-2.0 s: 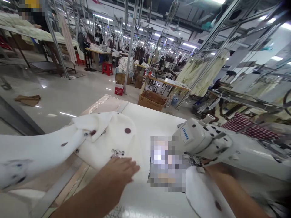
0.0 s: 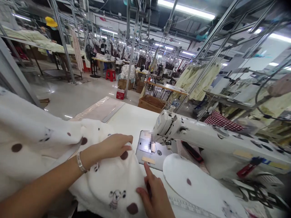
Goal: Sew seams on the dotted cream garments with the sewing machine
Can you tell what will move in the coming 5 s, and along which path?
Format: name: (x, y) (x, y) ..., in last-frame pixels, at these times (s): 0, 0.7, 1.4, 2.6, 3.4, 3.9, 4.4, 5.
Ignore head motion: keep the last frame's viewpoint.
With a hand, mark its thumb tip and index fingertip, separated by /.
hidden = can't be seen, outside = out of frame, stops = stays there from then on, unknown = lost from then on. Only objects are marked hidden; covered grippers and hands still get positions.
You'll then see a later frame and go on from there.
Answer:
dotted cream garment panel: (109, 173) (108, 167) (96, 147) stops
black thread snips: hidden hidden hidden hidden (169, 168) (169, 167) (164, 162) (168, 164)
left hand: (131, 146)/(132, 145) (149, 143)/(147, 144) (148, 141)/(147, 143) (156, 154)/(159, 161) (155, 151)/(154, 155) stops
right hand: (141, 185)/(145, 164) (145, 181)/(142, 173) (152, 161)/(149, 159) unknown

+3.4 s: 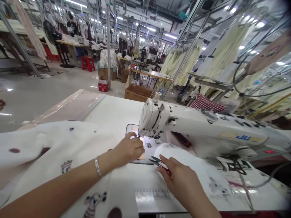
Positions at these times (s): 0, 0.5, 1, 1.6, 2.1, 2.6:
black thread snips: (159, 163) (159, 162) (154, 158) (159, 159) (151, 154) (155, 156)
right hand: (161, 166)/(159, 156) (162, 164)/(159, 160) (157, 161)/(155, 156) (162, 161)/(160, 157) (155, 159)/(154, 154) (158, 161)/(157, 158)

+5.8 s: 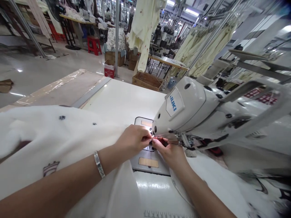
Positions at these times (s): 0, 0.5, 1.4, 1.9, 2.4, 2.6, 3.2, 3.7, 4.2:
dotted cream garment panel: (61, 151) (61, 151) (105, 157) (110, 131) (110, 131) (111, 131) (110, 132) (110, 130) (110, 129)
left hand: (149, 139)/(149, 143) (150, 149)/(150, 154) (145, 130)/(149, 122) (142, 165)/(145, 156) (141, 160)/(149, 155) (139, 158)/(148, 152) (146, 158)/(150, 150) (141, 162)/(147, 152) (144, 151)/(147, 145)
right hand: (154, 139)/(152, 140) (156, 160)/(155, 165) (163, 155)/(156, 153) (161, 162)/(153, 160) (156, 155)/(150, 156) (155, 157)/(149, 155) (157, 157)/(154, 159) (154, 161)/(150, 162) (155, 157)/(149, 156)

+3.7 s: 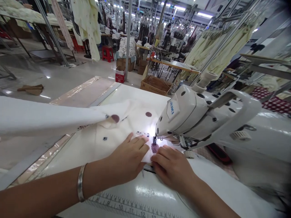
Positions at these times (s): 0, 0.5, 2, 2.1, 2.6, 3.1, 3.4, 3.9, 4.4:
dotted cream garment panel: (118, 130) (118, 129) (119, 125) stops
left hand: (144, 161)/(150, 152) (147, 150)/(151, 145) (152, 154)/(154, 143) (152, 154)/(154, 142) (151, 152)/(151, 156) (152, 152)/(150, 154) stops
right hand: (156, 161)/(153, 162) (157, 158)/(152, 156) (159, 158)/(155, 159) (159, 158)/(155, 160) (159, 158)/(154, 159) (159, 158)/(153, 157) (158, 158)/(153, 157) (170, 146)/(166, 147) (171, 144)/(167, 147)

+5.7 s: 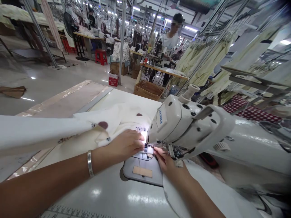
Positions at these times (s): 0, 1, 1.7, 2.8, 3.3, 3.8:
dotted cream garment panel: (109, 126) (109, 126) (89, 166) hidden hidden hidden
left hand: (145, 147)/(139, 151) (145, 145)/(140, 148) (138, 167)/(143, 161) unknown
right hand: (157, 153)/(153, 150) (157, 153)/(152, 149) (147, 175)/(142, 171) (145, 175)/(143, 169) unknown

